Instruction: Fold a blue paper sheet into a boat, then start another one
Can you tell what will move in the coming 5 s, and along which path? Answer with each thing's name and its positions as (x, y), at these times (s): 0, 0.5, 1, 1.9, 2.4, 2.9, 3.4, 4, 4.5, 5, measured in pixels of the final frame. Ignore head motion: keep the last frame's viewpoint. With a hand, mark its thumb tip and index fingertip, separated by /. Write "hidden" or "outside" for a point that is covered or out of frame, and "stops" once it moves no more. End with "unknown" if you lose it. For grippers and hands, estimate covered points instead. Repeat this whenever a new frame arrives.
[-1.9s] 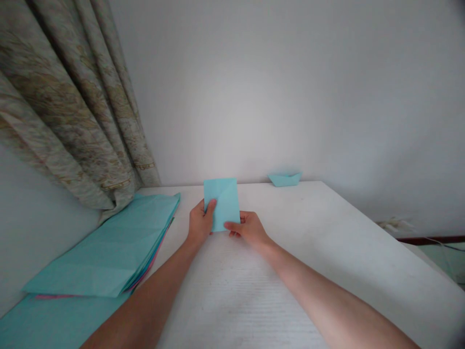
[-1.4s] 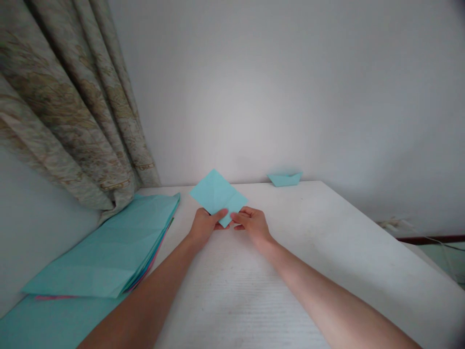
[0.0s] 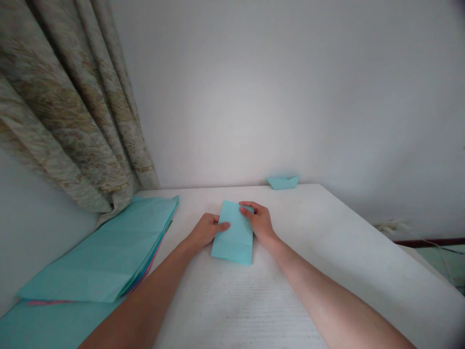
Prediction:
folded light blue paper sheet: (235, 234) (233, 234) (230, 237) (239, 247) (234, 234) (229, 236) (229, 236) (227, 239) (226, 240) (229, 244)
left hand: (232, 225)/(233, 230) (232, 224)/(231, 227) (229, 213)/(228, 228) (238, 236)/(245, 226) (223, 230)/(234, 225) (237, 244)/(226, 213) unknown
right hand: (241, 208)/(239, 205) (241, 209)/(241, 209) (242, 212)/(240, 211) (247, 210)/(246, 211) (250, 224)/(248, 220) (243, 226)/(245, 224) (241, 227)/(242, 228) (236, 231)/(226, 221) (231, 235)/(223, 224) (237, 230)/(228, 218)

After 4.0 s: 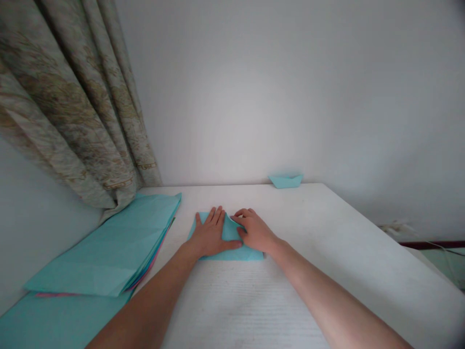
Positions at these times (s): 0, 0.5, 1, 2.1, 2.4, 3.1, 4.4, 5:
folded light blue paper sheet: (230, 237) (228, 238) (231, 241) (236, 243) (242, 251) (245, 252) (240, 271) (244, 237)
left hand: (238, 241)/(226, 212) (237, 242)/(227, 212) (229, 228)/(228, 214) (236, 234)/(234, 216) (227, 221)/(225, 217) (236, 231)/(232, 229) (232, 214)/(232, 218) (230, 213)/(225, 222)
right hand: (239, 229)/(229, 219) (234, 233)/(225, 222) (240, 228)/(230, 216) (234, 227)/(244, 205) (242, 220)/(252, 200) (237, 223)/(254, 201) (238, 247)/(234, 236) (242, 213)/(244, 213)

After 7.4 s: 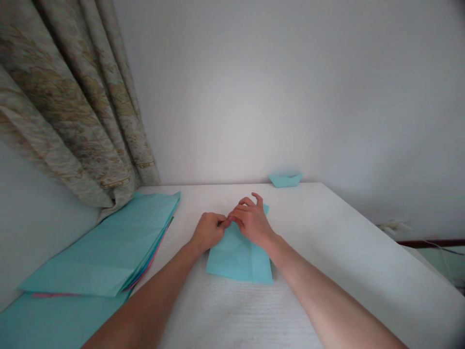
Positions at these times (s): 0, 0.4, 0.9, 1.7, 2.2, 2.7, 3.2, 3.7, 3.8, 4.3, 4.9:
folded light blue paper sheet: (241, 251) (242, 250) (240, 252) (241, 251) (240, 249) (245, 241) (253, 236) (250, 238) (248, 237) (244, 248) (243, 256)
left hand: (228, 222)/(225, 234) (227, 222)/(224, 235) (228, 222)/(225, 235) (227, 223)/(222, 234) (226, 221)/(222, 234) (231, 216)/(230, 228) (234, 223)/(234, 230) (226, 226)/(225, 237) (224, 222)/(221, 231) (226, 225)/(230, 228) (223, 232)/(236, 216)
right hand: (232, 215)/(228, 221) (258, 203)/(251, 208) (233, 214)/(229, 219) (248, 204)/(244, 205) (261, 199)/(256, 204) (245, 209)/(246, 209) (251, 203)/(253, 206) (231, 227)/(227, 210) (228, 233)/(222, 217) (229, 228)/(230, 213) (235, 215)/(240, 198)

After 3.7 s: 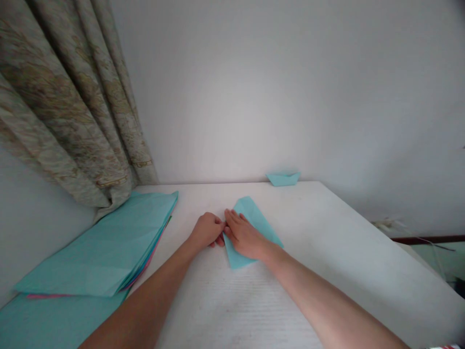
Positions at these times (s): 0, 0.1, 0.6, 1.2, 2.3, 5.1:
folded light blue paper sheet: (248, 237) (247, 235) (243, 246) (242, 254) (242, 252) (247, 244)
left hand: (225, 225)/(224, 236) (222, 221)/(220, 230) (225, 224)/(229, 227) (222, 231)/(235, 215) stops
right hand: (230, 226)/(226, 209) (227, 232)/(221, 216) (228, 227)/(229, 212) (234, 214)/(239, 197) (228, 223)/(228, 208) (209, 323)/(184, 315)

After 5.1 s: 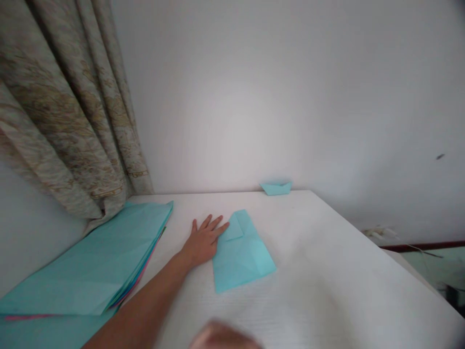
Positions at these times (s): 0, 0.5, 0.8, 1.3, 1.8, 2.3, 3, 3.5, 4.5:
folded light blue paper sheet: (241, 254) (237, 261) (237, 255) (239, 253) (237, 263) (235, 267) (232, 266) (233, 266) (228, 257)
left hand: (214, 238)/(228, 223) (217, 237)/(227, 222) (216, 236)/(229, 223) (220, 232)/(226, 224) (221, 235)/(226, 228) (225, 232)/(225, 235) (219, 228)/(222, 234) (222, 228)/(222, 234) (216, 226)/(219, 232)
right hand: (200, 335)/(176, 327) (226, 236)/(227, 218) (237, 224)/(236, 207) (228, 232)/(228, 217) (230, 239)/(230, 227) (229, 234)/(229, 233) (229, 228)/(229, 233) (230, 227)/(229, 232) (240, 220)/(237, 226)

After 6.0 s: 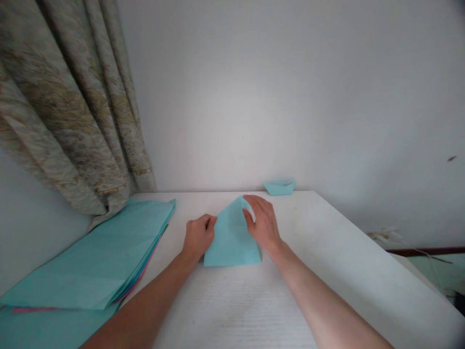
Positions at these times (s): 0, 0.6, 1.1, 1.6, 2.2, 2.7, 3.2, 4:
folded light blue paper sheet: (232, 237) (234, 249) (233, 259) (234, 236) (237, 247) (240, 264) (242, 258) (236, 233)
left hand: (216, 218)/(216, 225) (219, 222)/(219, 229) (221, 226)/(223, 232) (212, 218)/(214, 225) (228, 227)/(226, 232) (232, 242)/(223, 249) (232, 239)/(226, 247) (223, 222)/(222, 227)
right hand: (246, 211)/(242, 199) (258, 208)/(252, 212) (236, 221)/(235, 226) (257, 202)/(255, 208) (238, 225)/(239, 222) (241, 220)/(242, 219) (252, 205)/(248, 210) (251, 206)/(250, 207)

